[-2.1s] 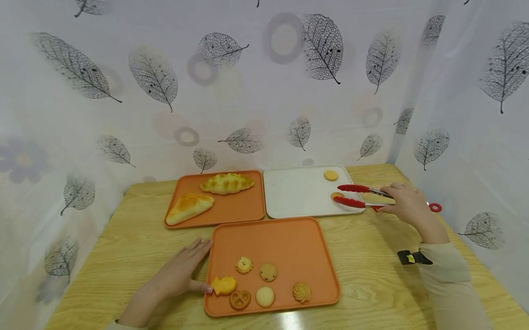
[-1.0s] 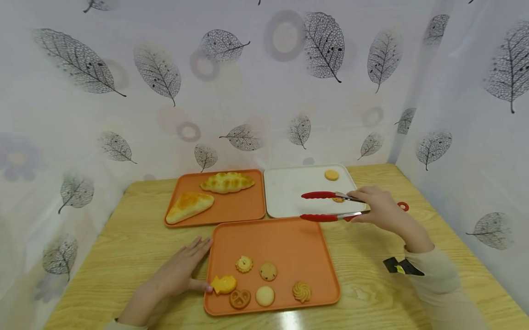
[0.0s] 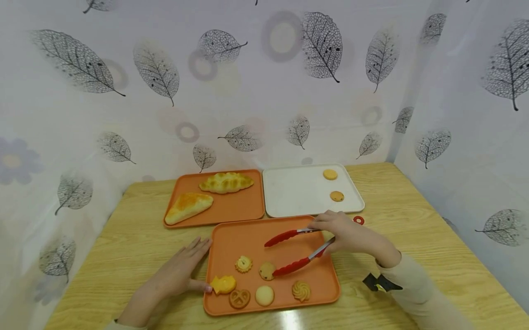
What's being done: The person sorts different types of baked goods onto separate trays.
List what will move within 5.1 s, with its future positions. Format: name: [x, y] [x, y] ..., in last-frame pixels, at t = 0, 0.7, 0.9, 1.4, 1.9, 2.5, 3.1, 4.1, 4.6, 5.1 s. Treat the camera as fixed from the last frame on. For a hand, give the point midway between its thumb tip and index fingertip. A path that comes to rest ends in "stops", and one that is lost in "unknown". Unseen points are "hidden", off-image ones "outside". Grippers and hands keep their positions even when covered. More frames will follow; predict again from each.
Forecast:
red and steel tongs: [308, 243] [299, 252] [302, 249] [316, 232] [334, 211] [344, 195] [344, 185] [340, 181] [338, 180] [330, 188]
chocolate chip cookie: [267, 271] [265, 271] [268, 268] [278, 246] [295, 214] [308, 190] [313, 176] stops
right hand: [314, 243] [306, 251] [308, 249] [321, 234] [339, 212] [351, 198] [350, 187] [344, 182] [341, 182] [332, 190]

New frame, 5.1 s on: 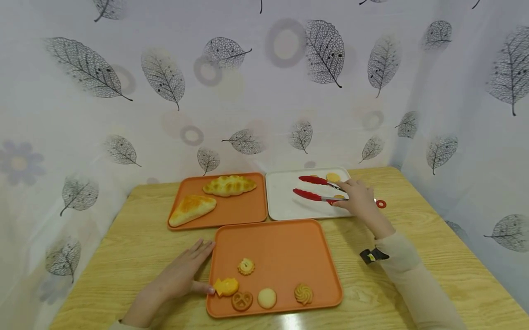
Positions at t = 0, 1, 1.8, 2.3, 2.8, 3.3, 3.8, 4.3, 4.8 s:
red and steel tongs: [332, 192] [298, 221] [280, 251] [280, 251] [285, 245] [298, 228] [318, 207] [334, 198] [349, 198]
scalloped yellow cookie: [246, 266] [246, 266] [246, 266] [244, 263] [249, 257] [262, 235] [280, 207] [299, 197] [314, 196]
right hand: [335, 194] [302, 223] [286, 251] [285, 253] [291, 245] [303, 229] [323, 209] [341, 201] [352, 201]

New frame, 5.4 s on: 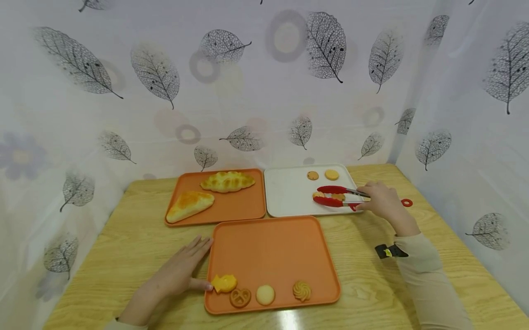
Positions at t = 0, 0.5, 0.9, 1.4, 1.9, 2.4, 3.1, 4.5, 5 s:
red and steel tongs: [352, 197] [351, 197] [348, 199] [343, 212] [340, 237] [338, 257] [331, 255] [332, 211] [330, 195]
swirl butter cookie: [302, 291] [302, 291] [302, 291] [302, 291] [302, 291] [302, 291] [294, 278] [291, 219] [289, 196]
right hand: [356, 200] [355, 200] [351, 201] [349, 212] [345, 237] [344, 255] [336, 253] [338, 211] [335, 196]

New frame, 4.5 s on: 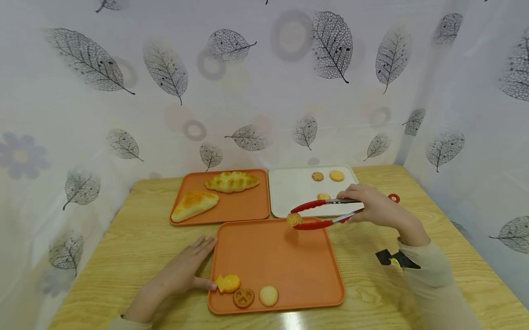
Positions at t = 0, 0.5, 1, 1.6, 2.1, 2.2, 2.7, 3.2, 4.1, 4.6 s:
red and steel tongs: [336, 212] [334, 195] [332, 186] [330, 182] [329, 180] [329, 180] [329, 181] [329, 187] [326, 211] [318, 229]
swirl butter cookie: [294, 219] [293, 196] [297, 182] [300, 176] stops
right hand: [342, 212] [339, 196] [336, 189] [333, 184] [332, 182] [332, 182] [333, 183] [333, 189] [331, 214] [323, 230]

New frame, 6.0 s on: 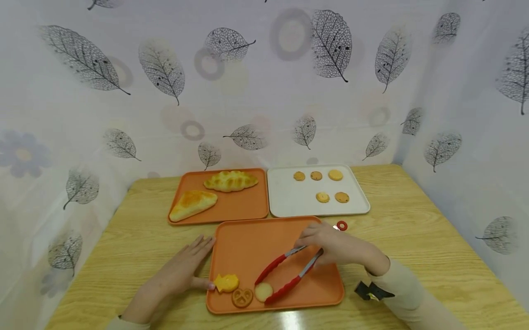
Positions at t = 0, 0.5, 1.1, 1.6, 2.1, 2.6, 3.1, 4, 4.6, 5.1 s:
red and steel tongs: [298, 262] [309, 241] [328, 210] [337, 197] [334, 198] [311, 218] [285, 244] [263, 253] [272, 240] [296, 207]
plain pale round cookie: [264, 291] [273, 262] [289, 215] [304, 195] stops
fish-shaped yellow cookie: [226, 283] [226, 283] [226, 283] [226, 283] [226, 283] [226, 283] [226, 283] [224, 271] [235, 251] [256, 208]
right hand: [303, 261] [314, 241] [333, 211] [343, 200] [340, 201] [316, 218] [292, 244] [268, 254] [279, 240] [301, 208]

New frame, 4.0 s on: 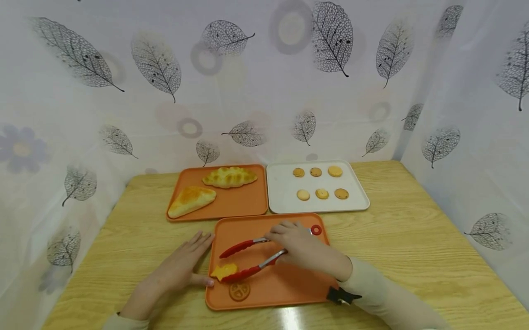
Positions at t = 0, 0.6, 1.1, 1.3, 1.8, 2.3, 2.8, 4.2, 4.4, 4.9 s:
red and steel tongs: [264, 252] [273, 239] [297, 205] [306, 195] [309, 186] [311, 181] [309, 176] [302, 229] [301, 240] [288, 259]
fish-shaped yellow cookie: [225, 271] [236, 251] [256, 207] [267, 193] [276, 181] [283, 178] [283, 175] stops
right hand: [269, 253] [280, 239] [302, 207] [311, 198] [313, 187] [314, 182] [312, 179] [307, 227] [305, 240] [293, 258]

